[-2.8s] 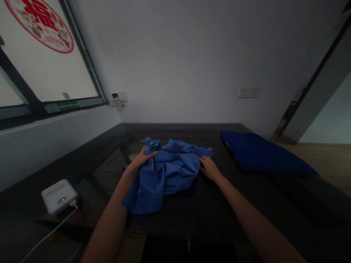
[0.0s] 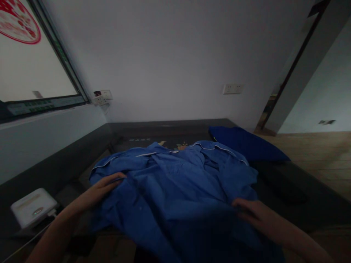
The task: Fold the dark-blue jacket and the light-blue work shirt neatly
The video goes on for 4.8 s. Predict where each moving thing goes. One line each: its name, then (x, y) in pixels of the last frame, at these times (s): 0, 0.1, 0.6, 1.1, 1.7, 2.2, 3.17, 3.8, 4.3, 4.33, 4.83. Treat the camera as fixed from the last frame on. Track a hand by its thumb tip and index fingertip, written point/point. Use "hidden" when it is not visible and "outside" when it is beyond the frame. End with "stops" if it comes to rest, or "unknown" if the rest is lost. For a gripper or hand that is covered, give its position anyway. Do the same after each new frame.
light-blue work shirt: (181, 197) (181, 197) (179, 199) (178, 194) (181, 198) (179, 196) (181, 200) (182, 197) (181, 189) (181, 188) (180, 179)
right hand: (236, 212)/(232, 214) (237, 222)/(229, 218) (201, 165)/(198, 166) (191, 157)/(192, 151) (198, 158)/(198, 156) (200, 148)/(200, 147) (211, 154)/(209, 153) (207, 137)/(206, 137) (198, 133)/(199, 131) (198, 133)/(198, 131) (194, 137)/(195, 127)

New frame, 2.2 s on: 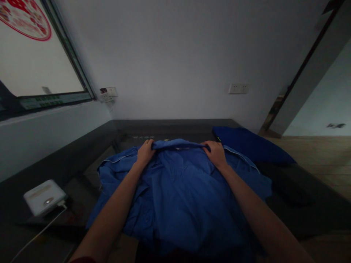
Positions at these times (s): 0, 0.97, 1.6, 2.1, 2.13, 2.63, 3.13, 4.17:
light-blue work shirt: (183, 194) (184, 198) (185, 194) (184, 188) (184, 186) (182, 178) (185, 181) (182, 176)
left hand: (154, 149)/(155, 144) (149, 155)/(151, 149) (149, 144)/(149, 144) (155, 134)/(153, 133) (155, 133)/(153, 131) (161, 140)/(156, 129) (158, 148)/(159, 141) (149, 158)/(151, 151)
right hand: (204, 147)/(203, 146) (214, 153)/(212, 152) (211, 136)/(210, 136) (202, 132)/(203, 131) (202, 132)/(202, 130) (197, 136)/(198, 126) (195, 138)/(192, 136) (192, 160)/(192, 152)

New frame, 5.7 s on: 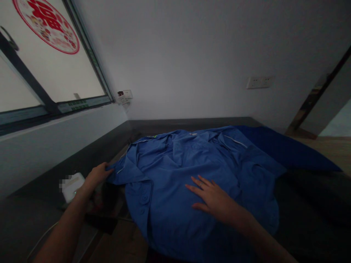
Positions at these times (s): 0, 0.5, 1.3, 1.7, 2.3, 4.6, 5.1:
left hand: (112, 169)/(109, 169) (99, 130)/(94, 126) (189, 192)/(195, 187) (194, 241)/(201, 228) (135, 176)/(134, 171) (153, 164)/(155, 160) (164, 151)/(163, 147)
right hand: (192, 208)/(186, 186) (183, 216)/(176, 194) (193, 176)/(188, 170) (189, 194)/(184, 181) (186, 198)/(180, 179) (186, 173)/(182, 167) unknown

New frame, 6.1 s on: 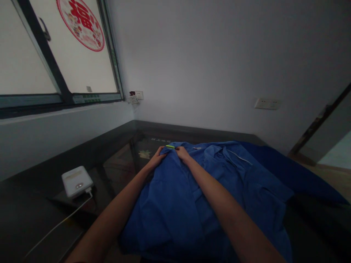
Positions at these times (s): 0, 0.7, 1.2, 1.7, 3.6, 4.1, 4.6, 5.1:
left hand: (167, 153)/(168, 148) (168, 151)/(169, 145) (166, 154)/(170, 149) (164, 159)/(163, 154) (150, 154)/(151, 149) unknown
right hand: (171, 149)/(171, 152) (191, 137)/(189, 134) (201, 150)/(201, 143) (186, 162)/(188, 157) (183, 164)/(184, 158) (180, 171)/(183, 163) (180, 166)/(183, 159) (200, 169)/(197, 165)

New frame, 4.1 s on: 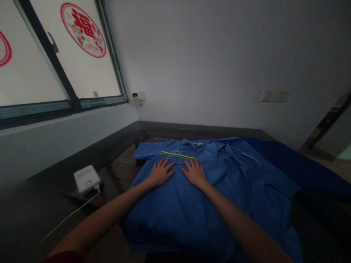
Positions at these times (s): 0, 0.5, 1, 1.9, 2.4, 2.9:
right hand: (182, 169)/(184, 160) (181, 164)/(185, 157) (200, 166)/(198, 162) (250, 174)/(253, 179) (256, 173)/(256, 177) outside

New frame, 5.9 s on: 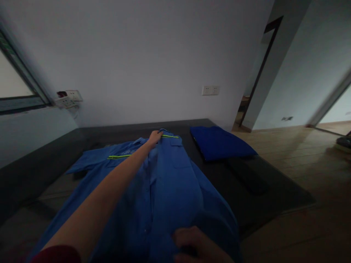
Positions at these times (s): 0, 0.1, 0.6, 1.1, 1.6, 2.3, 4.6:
light-blue work shirt: (154, 194) (151, 193) (146, 192) (148, 192) stops
left hand: (164, 132)/(163, 133) (157, 134)/(156, 136) (147, 148)/(146, 147) (148, 148)/(148, 145) (149, 153)/(147, 148) (147, 151)/(149, 148) (161, 159)/(161, 153)
right hand: outside/(172, 254) outside outside (164, 246)/(162, 251) (185, 151)/(186, 151) (185, 139)/(188, 139) unknown

